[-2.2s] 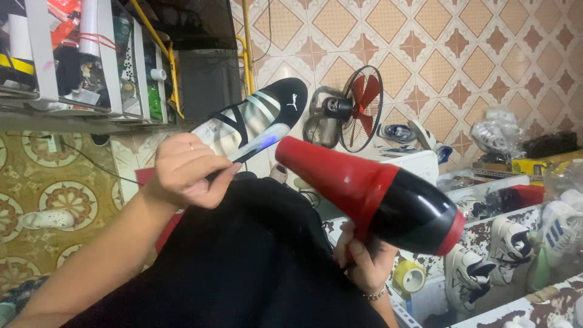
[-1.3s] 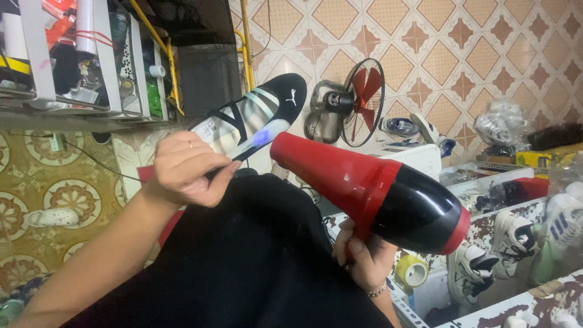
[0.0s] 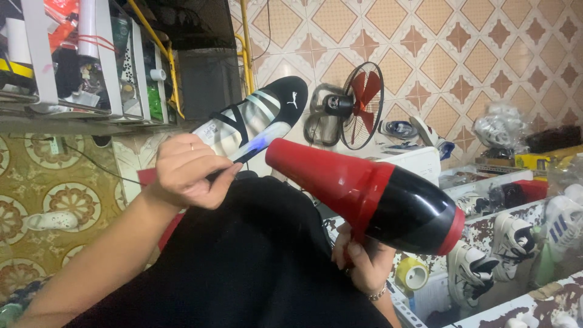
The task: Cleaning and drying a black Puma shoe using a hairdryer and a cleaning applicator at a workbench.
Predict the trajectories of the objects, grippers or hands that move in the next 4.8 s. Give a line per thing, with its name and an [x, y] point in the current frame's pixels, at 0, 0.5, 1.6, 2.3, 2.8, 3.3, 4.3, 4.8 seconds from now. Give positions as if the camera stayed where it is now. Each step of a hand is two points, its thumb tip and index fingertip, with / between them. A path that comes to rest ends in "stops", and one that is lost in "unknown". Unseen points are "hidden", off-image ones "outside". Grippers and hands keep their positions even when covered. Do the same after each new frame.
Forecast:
black and white Puma shoe: [251, 122] [250, 120] [252, 120] [255, 126] [253, 128] [252, 132] [259, 127] [234, 157]
red and black hairdryer: [373, 198] [367, 197] [376, 194] [379, 197] [374, 198] [372, 195] [375, 198] [399, 192]
left hand: [236, 160]/[229, 165] [234, 157]/[228, 164] [236, 159]/[230, 163] [227, 148]/[217, 152] [220, 143]/[215, 150] [218, 141]/[212, 146] [232, 154]/[222, 159] [229, 173]/[239, 165]
right hand: [353, 245]/[350, 223] [350, 245]/[346, 222] [355, 243]/[354, 219] [358, 243]/[356, 220] [356, 244]/[351, 221] [355, 241]/[352, 218] [356, 245]/[348, 220] [386, 239]/[385, 204]

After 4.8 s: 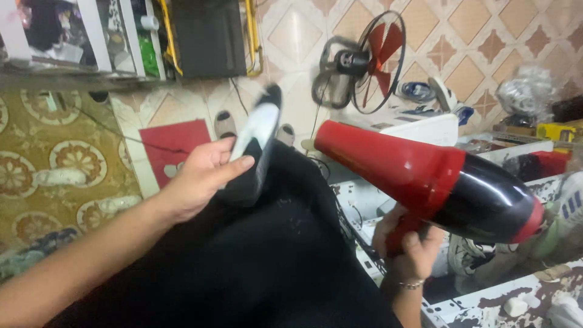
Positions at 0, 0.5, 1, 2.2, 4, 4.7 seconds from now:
black and white Puma shoe: [254, 146] [269, 135] [278, 134] [275, 137] [244, 152] [267, 124]
red and black hairdryer: [437, 185] [440, 197] [447, 203] [444, 207] [372, 96] [372, 96]
small round white cleaning applicator: [516, 307] [516, 307] [516, 307] [516, 307] [516, 307] [471, 87]
left hand: [249, 162]/[258, 154] [266, 165]/[280, 138] [267, 151]/[275, 158] [256, 158]/[263, 168] [259, 178]/[264, 160] [263, 150]/[274, 135]
right hand: [414, 235]/[412, 199] [411, 241]/[405, 201] [415, 248]/[409, 200] [418, 245]/[399, 200] [502, 144]/[539, 150] [467, 140]/[472, 132]

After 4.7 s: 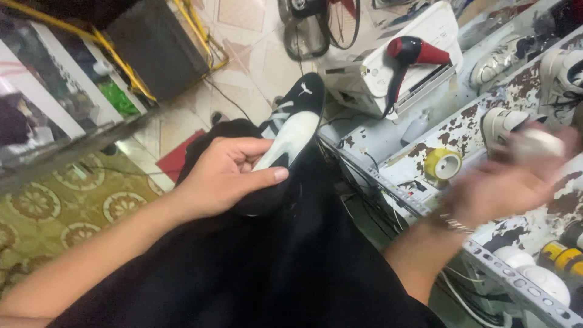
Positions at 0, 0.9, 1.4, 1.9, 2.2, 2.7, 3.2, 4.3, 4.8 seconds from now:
black and white Puma shoe: [286, 143] [263, 148] [262, 147] [269, 148] [270, 146] [274, 142] [271, 143] [282, 141] [279, 143]
small round white cleaning applicator: [537, 145] [285, 153] [287, 154] [338, 136] [339, 134] [299, 146] [288, 158] [316, 211] [313, 171]
left hand: [281, 174]/[295, 152] [267, 182]/[280, 172] [267, 182]/[280, 174] [266, 179]/[279, 169] [265, 177]/[280, 161] [273, 176]/[288, 167] [272, 178]/[288, 169] [267, 187]/[286, 163] [276, 184]/[281, 173]
right hand: [532, 153]/[541, 141] [280, 154]/[287, 139] [282, 154]/[287, 140] [353, 132]/[321, 120] [360, 128]/[322, 120] [284, 158]/[292, 136] [280, 161]/[288, 141] [307, 209]/[317, 194] [311, 177]/[316, 156]

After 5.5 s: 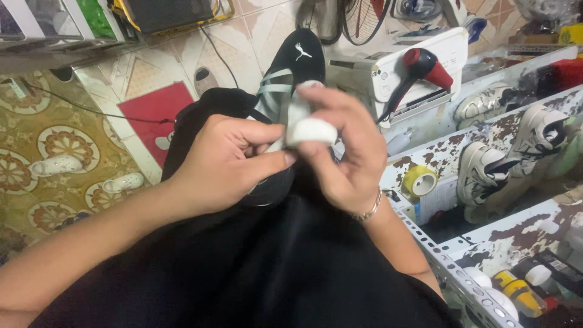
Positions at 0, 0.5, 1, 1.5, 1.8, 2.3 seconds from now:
black and white Puma shoe: [284, 117] [293, 116] [305, 111] [266, 106] [270, 78] [312, 30]
small round white cleaning applicator: [312, 132] [319, 195] [428, 71] hidden hidden hidden
left hand: [291, 158]/[297, 146] [284, 165]/[293, 151] [297, 158]/[305, 135] [270, 135]/[271, 130] [265, 105]/[269, 104] [281, 64]/[284, 54]
right hand: [305, 135]/[313, 119] [313, 189]/[319, 178] [430, 78]/[428, 71] [396, 86]/[401, 87] [408, 92]/[410, 96] [367, 66]/[374, 51]

